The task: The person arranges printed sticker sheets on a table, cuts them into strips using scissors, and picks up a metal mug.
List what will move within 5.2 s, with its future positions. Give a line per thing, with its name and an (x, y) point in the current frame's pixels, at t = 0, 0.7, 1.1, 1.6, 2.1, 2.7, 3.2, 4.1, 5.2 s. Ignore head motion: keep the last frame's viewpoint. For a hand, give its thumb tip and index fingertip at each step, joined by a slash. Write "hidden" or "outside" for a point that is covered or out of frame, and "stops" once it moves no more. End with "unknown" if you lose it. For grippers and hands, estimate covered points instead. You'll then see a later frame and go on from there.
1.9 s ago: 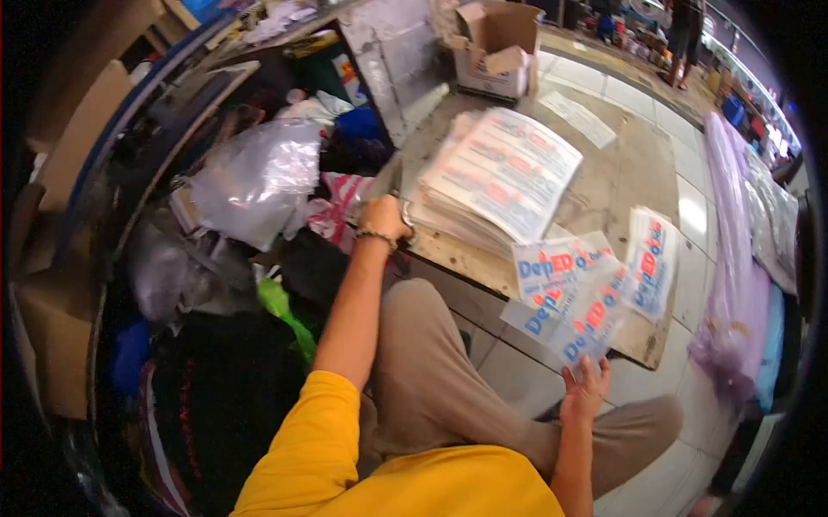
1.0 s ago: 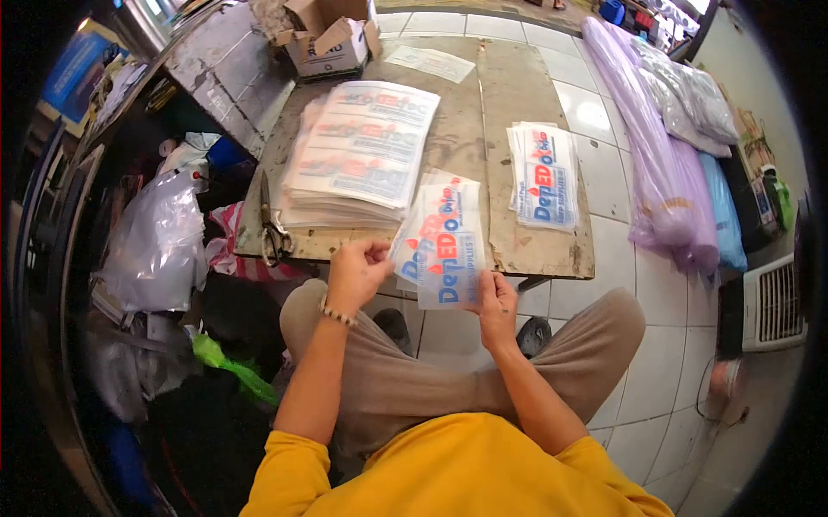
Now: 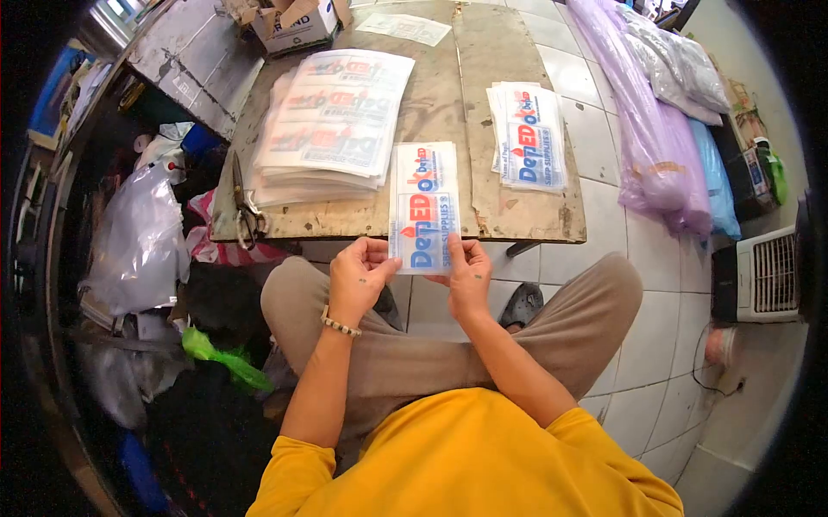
bunch of printed sticker strips: (424, 208) (486, 157) (532, 146) (531, 136) (527, 136) (523, 126) stops
printed DepED sticker sheet: (335, 112) (335, 112) (335, 112) (335, 112) (335, 112) (335, 112) (330, 113) (369, 33) (487, 207)
left hand: (395, 259)/(388, 250) (405, 266)/(398, 254) (411, 268)/(404, 260) (414, 269)/(405, 260) (410, 267)/(402, 257) (281, 181)/(267, 173) (303, 183)/(301, 157) (289, 142)/(245, 138) (293, 165)/(275, 163)
right hand: (454, 235)/(448, 246) (517, 167)/(518, 145) (561, 170)/(561, 154) (552, 157)/(565, 149) (555, 154)/(571, 150) (461, 210)/(464, 208) (347, 184)/(344, 148) (465, 46)/(462, 32) (490, 284)/(512, 251)

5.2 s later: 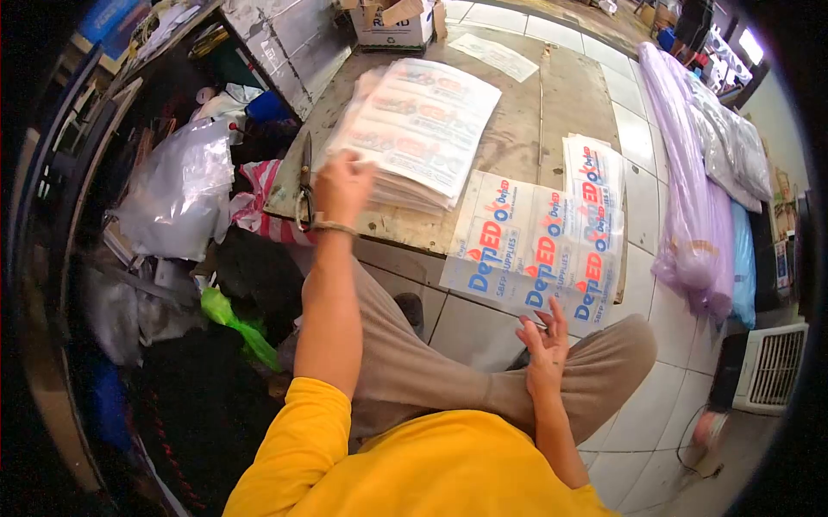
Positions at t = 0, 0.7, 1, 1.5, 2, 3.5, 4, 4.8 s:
large metal scissors: (305, 187) (307, 181) (350, 234) (483, 342) (503, 318) (501, 316) (500, 317) (502, 310)
printed DepED sticker sheet: (541, 252) (535, 247) (543, 241) (553, 231) (551, 236) (542, 243) (542, 244) (538, 249)
left hand: (374, 165)/(356, 157) (317, 207)/(305, 192) (365, 280)/(350, 242) (474, 396)/(467, 349) (503, 372)/(490, 325) (502, 365)/(488, 324) (500, 365)/(487, 323) (504, 355)/(489, 317)
right hand: (530, 325)/(556, 299) (521, 295)/(529, 278) (526, 282)/(535, 265) (540, 267)/(551, 252) (533, 273)/(546, 257) (519, 288)/(532, 271) (521, 289)/(534, 273) (525, 298)/(538, 281)

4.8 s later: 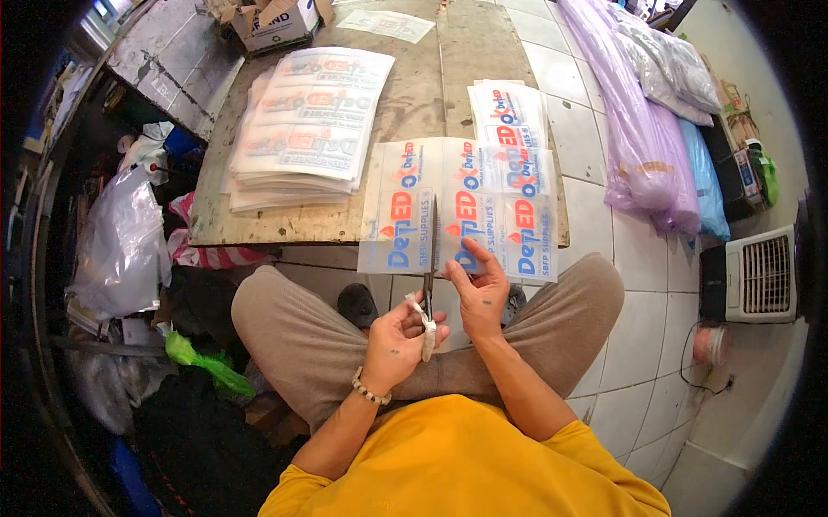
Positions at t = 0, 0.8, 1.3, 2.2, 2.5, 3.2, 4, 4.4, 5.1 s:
large metal scissors: (430, 282) (423, 266) (426, 264) (429, 241) (429, 237) (440, 212) (398, 335) (410, 352) (454, 311)
printed DepED sticker sheet: (462, 207) (452, 219) (455, 222) (459, 222) (460, 224) (505, 229) (501, 215) (494, 208) (484, 207)
left hand: (444, 329)/(421, 292) (443, 311)/(429, 294) (442, 310)/(429, 288) (451, 279)/(429, 249) (449, 275)/(432, 254) (464, 248)/(450, 232) (386, 402)/(386, 346) (401, 408)/(400, 359) (461, 369)/(444, 319)
right hand: (452, 263)/(463, 241) (445, 286)/(456, 260) (448, 287)/(459, 261) (452, 292)/(463, 264) (454, 294)/(464, 266) (465, 292)/(477, 264) (491, 270)/(500, 249) (488, 263)/(498, 242) (479, 265)/(488, 246)

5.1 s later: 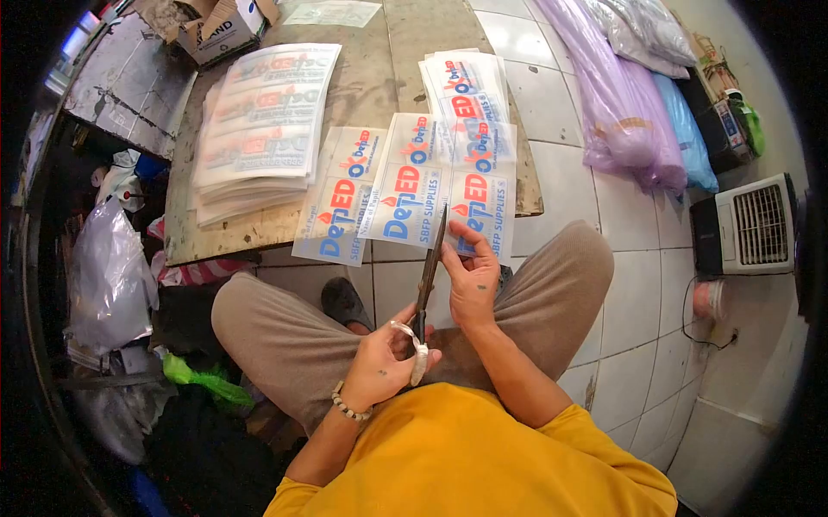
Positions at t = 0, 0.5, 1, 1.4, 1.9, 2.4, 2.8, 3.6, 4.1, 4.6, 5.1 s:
large metal scissors: (424, 297) (424, 297) (422, 298) (422, 297) (423, 285) (419, 272) (419, 269) (408, 250) (408, 229) (411, 224) (415, 214)
printed DepED sticker sheet: (442, 184) (441, 183) (442, 184) (442, 186) (434, 192) (427, 196) (431, 194) (425, 192) (437, 194) (449, 197) (459, 199)
left hand: (438, 358)/(417, 306) (438, 354)/(418, 305) (434, 354)/(416, 305) (434, 355)/(417, 310) (440, 342)/(418, 296) (437, 325)/(415, 283) (437, 321)/(413, 279) (435, 301)/(413, 268) (435, 279)/(410, 248) (436, 273)/(414, 243) (440, 254)/(417, 222)
right hand: (444, 246)/(452, 224) (442, 247)/(449, 226) (440, 248)/(449, 227) (446, 246)/(457, 226) (443, 253)/(453, 231) (436, 263)/(446, 239) (438, 262)/(448, 237) (444, 264)/(454, 241) (444, 269)/(453, 245) (447, 269)/(456, 245) (452, 272)/(460, 248)

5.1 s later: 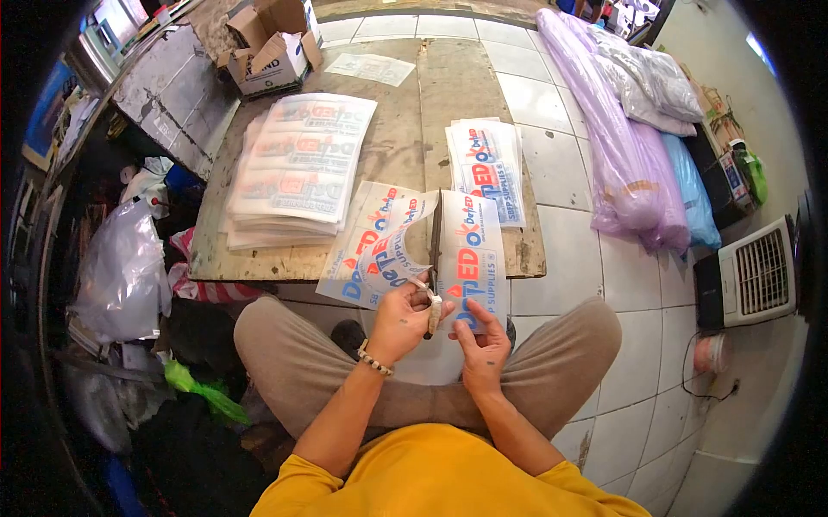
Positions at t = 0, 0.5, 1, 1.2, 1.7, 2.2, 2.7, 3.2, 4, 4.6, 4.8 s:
large metal scissors: (433, 269) (442, 269) (411, 324) (401, 346) (217, 255) (217, 234) stops
printed DepED sticker sheet: (471, 258) (480, 259) (486, 181) (484, 172) (458, 180) (458, 180) (458, 180) (458, 180) hidden hidden hidden
printed DepED sticker strip: (358, 243) (358, 243) (358, 243) (358, 243) (358, 243) (358, 243) (358, 243) (376, 241) (461, 179) (484, 172) (485, 172)
printed DepED sticker strip: hidden (390, 240) (390, 240) (390, 240) (390, 240) (394, 239) (373, 246) (382, 239) (473, 174) (494, 166) (492, 166)
left hand: (451, 305)/(432, 276) (453, 309)/(438, 281) (399, 375)/(399, 331) (384, 395)/(393, 351) (239, 269)/(221, 258) (237, 259)/(217, 252) (292, 268)/(277, 260) (363, 290)/(348, 271) (444, 215)/(424, 207) (467, 213)/(449, 186) (488, 228)/(475, 194)
right hand: (459, 322)/(468, 302) (471, 321)/(478, 301) (487, 221)/(493, 205) (486, 202)/(493, 193) (428, 280)/(447, 244) (429, 288)/(424, 268) (390, 306)/(392, 277) (397, 259)/(403, 239) (472, 208)/(480, 188) (500, 188)/(502, 176) (506, 190)/(511, 176)

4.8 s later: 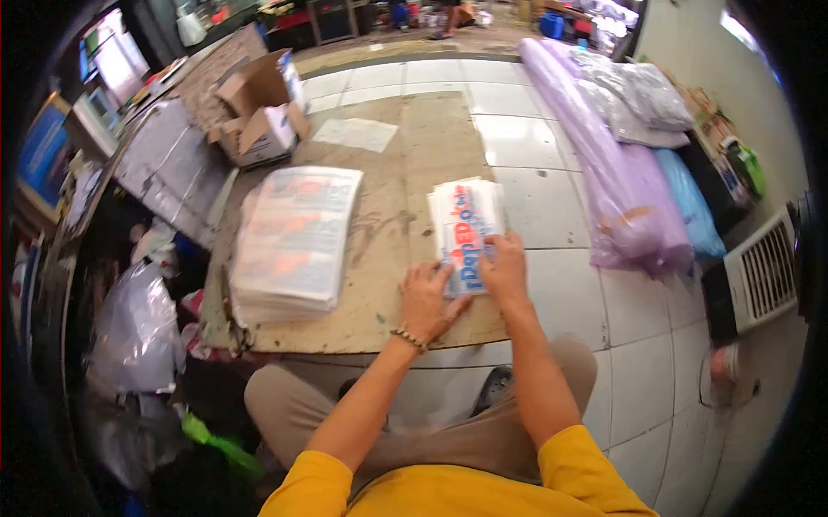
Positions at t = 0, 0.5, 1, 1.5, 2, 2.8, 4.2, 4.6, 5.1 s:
large metal scissors: (232, 323) (232, 323) (232, 323) (232, 323) (232, 323) (225, 312) (389, 429) (401, 412) (402, 407)
printed DepED sticker sheet: (299, 234) (299, 234) (296, 223) (257, 244) (421, 300) (449, 309) (445, 302) stops
left hand: (469, 298)/(454, 266) (329, 300)/(315, 282) (249, 266)/(251, 268) (222, 269)/(227, 258) (458, 375)/(477, 358) (243, 332)/(230, 324) (398, 473)/(392, 433) (419, 453)/(402, 413) (420, 448)/(404, 411)
right hand: (488, 256)/(492, 241) (430, 306)/(429, 293) (413, 335)/(407, 320) (352, 403)/(347, 354) (425, 370)/(433, 345) (424, 367)/(432, 343) (414, 352)/(419, 337) stops

